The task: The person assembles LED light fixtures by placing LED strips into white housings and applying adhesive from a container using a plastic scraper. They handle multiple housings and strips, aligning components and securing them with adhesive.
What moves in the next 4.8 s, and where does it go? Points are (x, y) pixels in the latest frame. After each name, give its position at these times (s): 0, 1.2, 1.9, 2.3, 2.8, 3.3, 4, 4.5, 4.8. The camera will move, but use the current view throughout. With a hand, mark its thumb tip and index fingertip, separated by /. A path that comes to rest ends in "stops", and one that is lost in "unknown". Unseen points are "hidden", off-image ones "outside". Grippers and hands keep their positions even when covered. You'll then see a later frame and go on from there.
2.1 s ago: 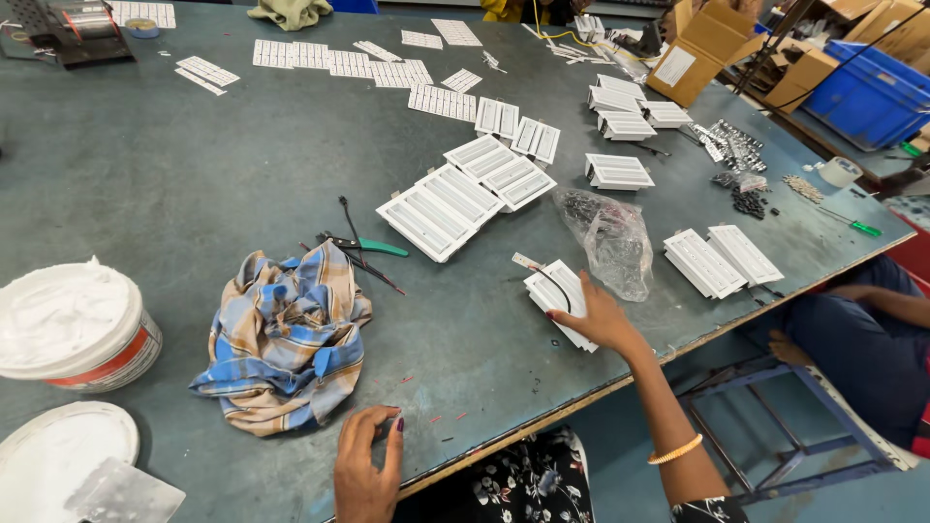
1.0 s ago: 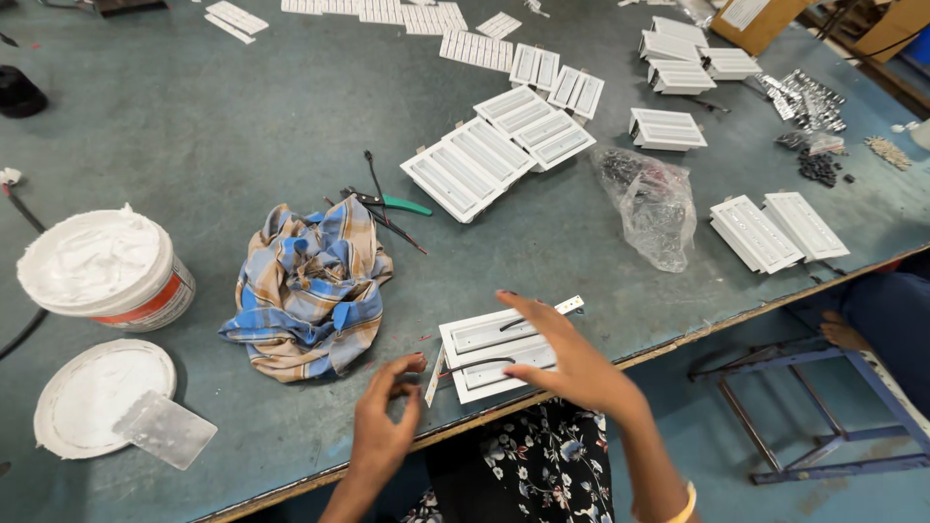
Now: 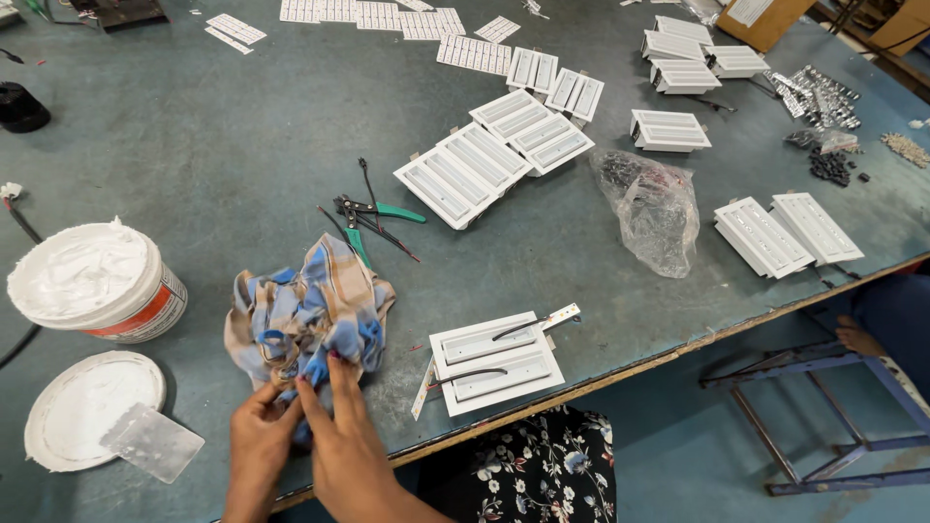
left hand: (316, 381)/(316, 363) (322, 372)/(308, 354) (326, 390)/(325, 384) (328, 388)/(322, 389) (326, 398)/(327, 378) (332, 395)/(331, 375) (339, 391)/(330, 382) stops
right hand: (319, 435)/(300, 378) (342, 391)/(355, 372) (346, 388)/(342, 380) (341, 384)/(354, 381) (343, 379)/(348, 373) (346, 380)/(349, 373) (347, 383)/(364, 390) (346, 390)/(352, 383) (342, 390)/(354, 386)

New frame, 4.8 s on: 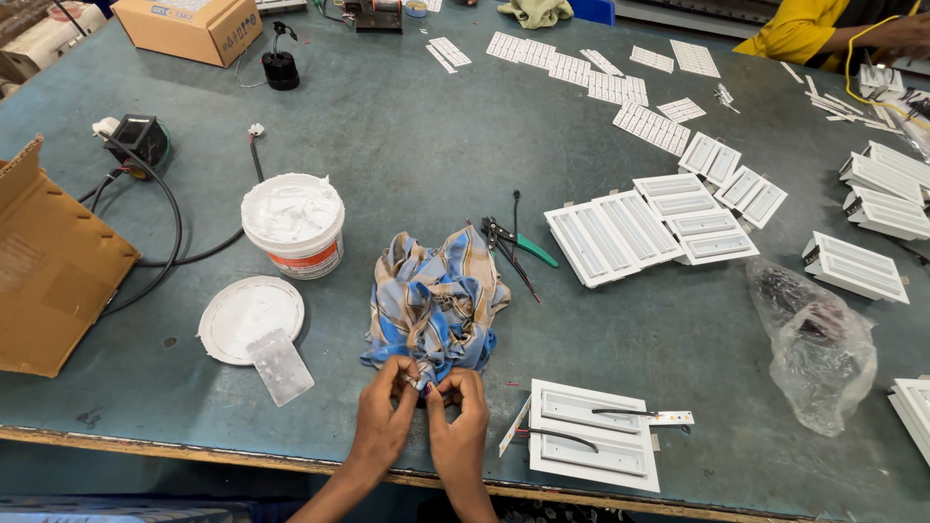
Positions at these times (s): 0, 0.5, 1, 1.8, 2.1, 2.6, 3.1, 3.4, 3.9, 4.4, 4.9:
white light housing with black wires: (591, 436) (591, 436) (591, 436) (591, 436) (591, 436) (564, 439) (569, 441) (567, 442) (561, 445) (581, 448) (593, 461)
blue and tan plaid cloth: (434, 302) (437, 303) (438, 304) (435, 323) stops
white LED strip: (514, 427) (514, 427) (514, 427) (514, 427) (514, 427) (495, 419) (585, 430) (596, 431) (551, 447) stops
left hand: (420, 379)/(417, 373) (417, 379)/(421, 364) (420, 383)/(426, 372) (395, 380)/(390, 373) (481, 430)/(491, 420) (483, 437)/(488, 406) (559, 442)/(572, 417) (553, 423)/(584, 405) (533, 496)/(603, 419) (555, 504)/(624, 411) outside/(636, 412)
right hand: (429, 386)/(441, 387) (432, 386)/(438, 382) (430, 388)/(434, 384) (512, 469)/(512, 451) (663, 457)/(682, 438) (627, 480)/(628, 459) (593, 479)/(606, 446) (582, 479)/(593, 444) (595, 511)/(597, 506) (550, 518)/(561, 478) (558, 518)/(567, 479)

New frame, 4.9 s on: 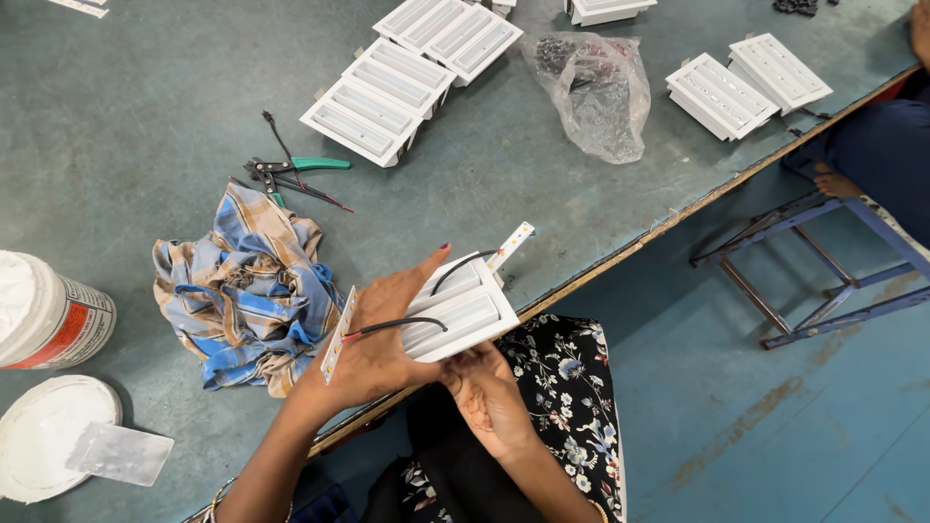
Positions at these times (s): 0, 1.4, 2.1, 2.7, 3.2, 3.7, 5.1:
white light housing with black wires: (448, 307) (441, 315) (427, 321) (427, 321) (427, 321) (427, 321) (445, 327)
white LED strip: (339, 334) (398, 329) (430, 327) (425, 328) (419, 321) (391, 318) (403, 335)
left hand: (447, 371)/(445, 244) (461, 375)/(437, 288) (418, 335)/(428, 319) (421, 339)/(431, 320) (433, 338)/(434, 316) (433, 337)/(416, 297) (456, 390)/(418, 264)
right hand: (461, 366)/(455, 331) (479, 333)/(474, 319) (518, 317)/(507, 325) (517, 312)/(514, 329) (508, 311)/(504, 323) (469, 329)/(474, 312) (484, 334)/(479, 324)

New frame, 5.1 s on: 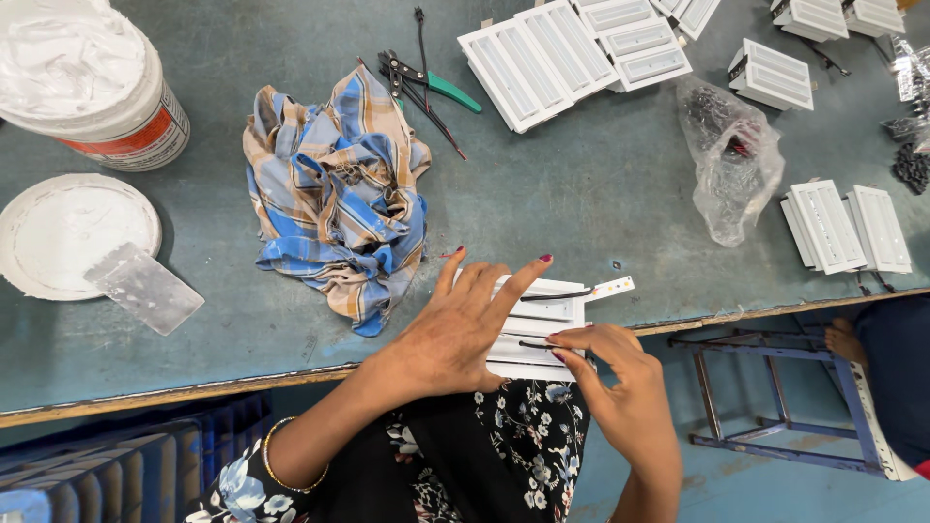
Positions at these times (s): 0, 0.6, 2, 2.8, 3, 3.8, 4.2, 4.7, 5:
white light housing with black wires: (523, 327) (508, 334) (506, 317) (502, 318) (504, 315) (509, 317) (509, 319) stops
white LED strip: (559, 346) (528, 348) (520, 327) (528, 348) (535, 351) (540, 346) (534, 329) (518, 336) (520, 334)
left hand: (498, 387)/(538, 258) (485, 386)/(521, 283) (488, 369)/(496, 303) (491, 373)/(515, 346) (493, 372)/(522, 347) (507, 356)/(517, 298) (509, 380)/(497, 294) (499, 388)/(509, 286) (488, 377)/(512, 270)
right hand: (561, 352)/(558, 340) (541, 363)/(521, 343) (550, 348)/(555, 337) (542, 340)/(521, 316) (548, 344)/(519, 319) (528, 356)/(534, 327) (556, 338)/(557, 330) (547, 341)/(537, 337) (549, 348)/(542, 334)

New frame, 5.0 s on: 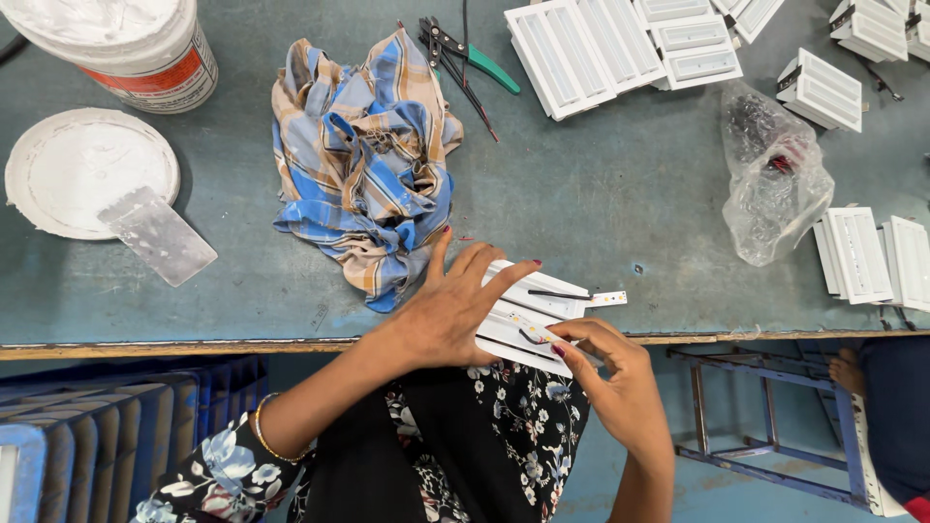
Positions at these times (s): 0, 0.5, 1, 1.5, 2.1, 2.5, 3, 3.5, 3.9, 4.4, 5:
white light housing with black wires: (529, 315) (535, 312) (525, 304) (519, 299) stops
white LED strip: (532, 328) (544, 322) (522, 311) (510, 326) (530, 323) (525, 321) (533, 315) (530, 316) (547, 329) (523, 331) (522, 327)
left hand: (494, 368)/(533, 262) (508, 355)/(526, 263) (495, 349)/(509, 275) (495, 353)/(506, 302) (498, 325)/(504, 312) (507, 316)/(518, 302) (507, 315)/(509, 304) (508, 308)/(515, 277) (526, 349)/(520, 307) (492, 331)/(501, 314) (495, 307)/(494, 324)
right hand: (561, 347)/(555, 331) (561, 331)/(558, 317) (553, 326)/(543, 311) (547, 329)/(534, 318) (541, 339)/(542, 324) (538, 349)/(536, 328) (552, 340)/(553, 320) (544, 342)/(546, 317) (538, 342)/(564, 289) (552, 350)/(555, 325) (561, 344)/(554, 343)

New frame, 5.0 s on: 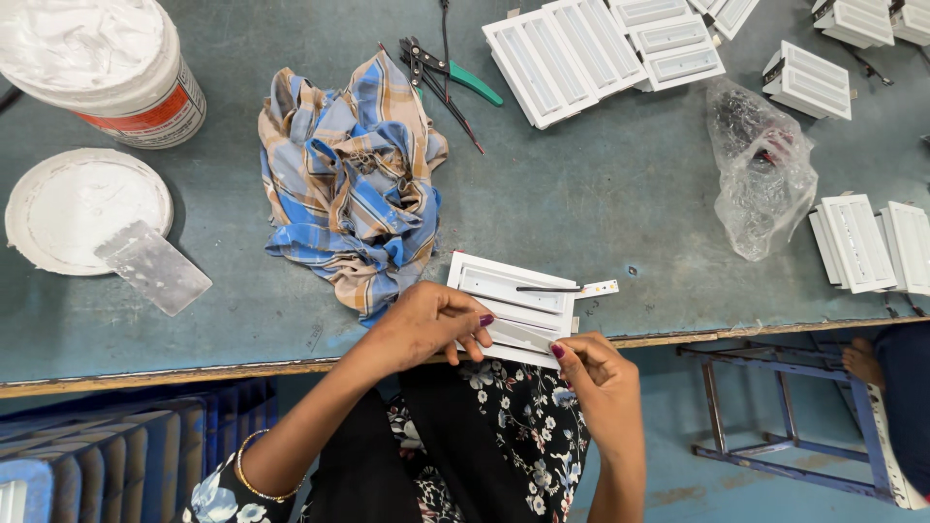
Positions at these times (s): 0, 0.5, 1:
white LED strip: (517, 336) (521, 324) (495, 326)
clear plastic scraper: (153, 267) (153, 267) (133, 261)
left hand: (488, 318)/(489, 334) (485, 314)/(495, 323) (491, 315)/(512, 314)
right hand: (558, 351)/(552, 350) (532, 306)/(542, 275) (126, 285)/(173, 229)

